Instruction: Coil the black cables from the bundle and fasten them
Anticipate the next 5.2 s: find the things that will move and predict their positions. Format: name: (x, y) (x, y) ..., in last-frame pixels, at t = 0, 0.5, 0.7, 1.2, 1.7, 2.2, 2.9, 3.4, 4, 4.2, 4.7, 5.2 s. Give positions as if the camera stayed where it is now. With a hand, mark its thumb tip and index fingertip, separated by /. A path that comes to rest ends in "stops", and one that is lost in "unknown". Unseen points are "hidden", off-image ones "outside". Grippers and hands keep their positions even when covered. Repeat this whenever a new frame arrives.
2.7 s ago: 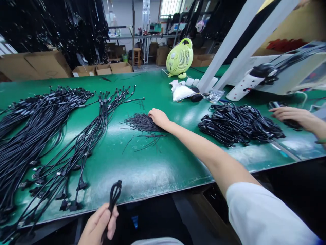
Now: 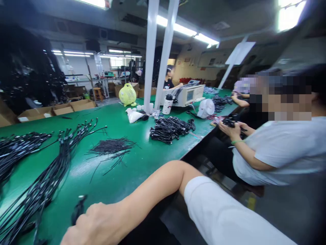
black cable: (78, 212) (82, 215) (84, 216) (89, 219) (109, 188) (168, 123) hidden hidden hidden hidden hidden hidden
black cable: hidden hidden hidden hidden hidden hidden (23, 236) outside (55, 225) (51, 237) (22, 242) (35, 226)

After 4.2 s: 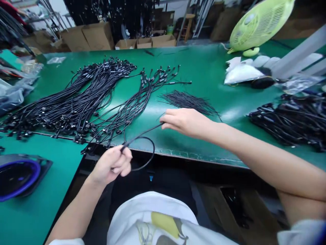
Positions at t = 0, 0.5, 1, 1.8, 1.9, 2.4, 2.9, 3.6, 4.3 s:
black cable: (143, 135) (129, 126) (134, 123) (138, 143) (138, 144) (150, 160) (153, 178) (151, 158) (150, 142)
left hand: (121, 149)/(129, 155) (101, 134)/(107, 134) (87, 141)/(91, 133) (136, 143)/(142, 154) (139, 147)/(144, 156) (150, 166)/(150, 178) (154, 174)/(153, 185) (166, 159)/(162, 171) (150, 144)/(152, 153)
right hand: (162, 126)/(164, 125) (172, 133)/(176, 136) (179, 123)/(183, 127) (148, 131)/(147, 142) (149, 132)/(145, 142) (153, 134)/(145, 142) (153, 181)/(158, 174) (161, 167)/(164, 162) (178, 98)/(176, 99)

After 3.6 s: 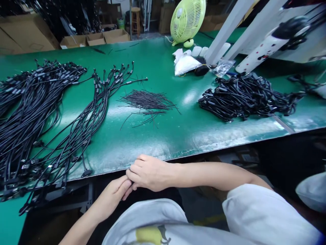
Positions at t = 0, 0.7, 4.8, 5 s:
black cable: (117, 184) (112, 164) hidden (119, 180)
left hand: (133, 178)/(133, 192) (111, 168)/(117, 176) unknown
right hand: (130, 189)/(135, 179) (136, 100)/(135, 101) (123, 172)/(121, 172) (125, 173)/(124, 171)

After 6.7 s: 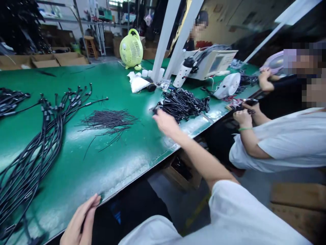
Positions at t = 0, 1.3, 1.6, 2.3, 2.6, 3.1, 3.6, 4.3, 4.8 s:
black cable: hidden (6, 163) outside (8, 194) outside outside outside (63, 230) (69, 222)
left hand: (95, 210)/(98, 197) outside/(8, 191) outside outside outside unknown
right hand: (154, 117)/(155, 117) (29, 138)/(27, 140) (14, 94)/(13, 97) unknown

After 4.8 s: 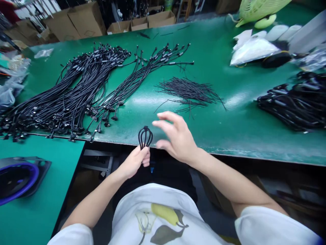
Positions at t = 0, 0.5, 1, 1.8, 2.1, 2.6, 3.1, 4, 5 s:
black cable: (145, 141) (155, 155) (156, 152) (156, 131) (151, 132) hidden hidden (143, 135) (154, 131)
black twist tie: hidden hidden hidden (190, 113) (146, 135) hidden hidden hidden hidden
left hand: (152, 148)/(147, 156) (153, 155)/(151, 163) (158, 151)/(159, 161) (155, 135)/(158, 142) (150, 135)/(156, 133) (151, 153)/(146, 160) (150, 155)/(147, 159) (135, 138)/(155, 142) (166, 152)/(164, 133)
right hand: (152, 146)/(150, 134) (156, 159)/(161, 154) (158, 154)/(158, 153) (193, 112)/(190, 115) (157, 142)/(154, 143) (152, 159)/(151, 155) (150, 155)/(154, 157) (151, 140)/(152, 145) (159, 136)/(159, 137)

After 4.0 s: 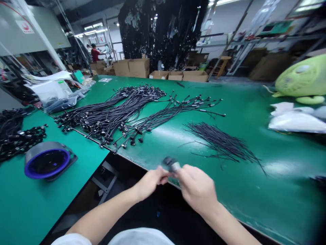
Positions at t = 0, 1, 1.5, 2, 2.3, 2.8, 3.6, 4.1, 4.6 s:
black cable: (170, 166) (177, 166) outside hidden hidden hidden hidden hidden hidden
black cable: hidden hidden hidden hidden hidden (134, 128) (160, 112) (156, 158) (148, 148)
left hand: (163, 166)/(178, 179) (187, 195)/(189, 173) unknown
right hand: (179, 174)/(177, 180) (182, 173)/(181, 175) outside unknown

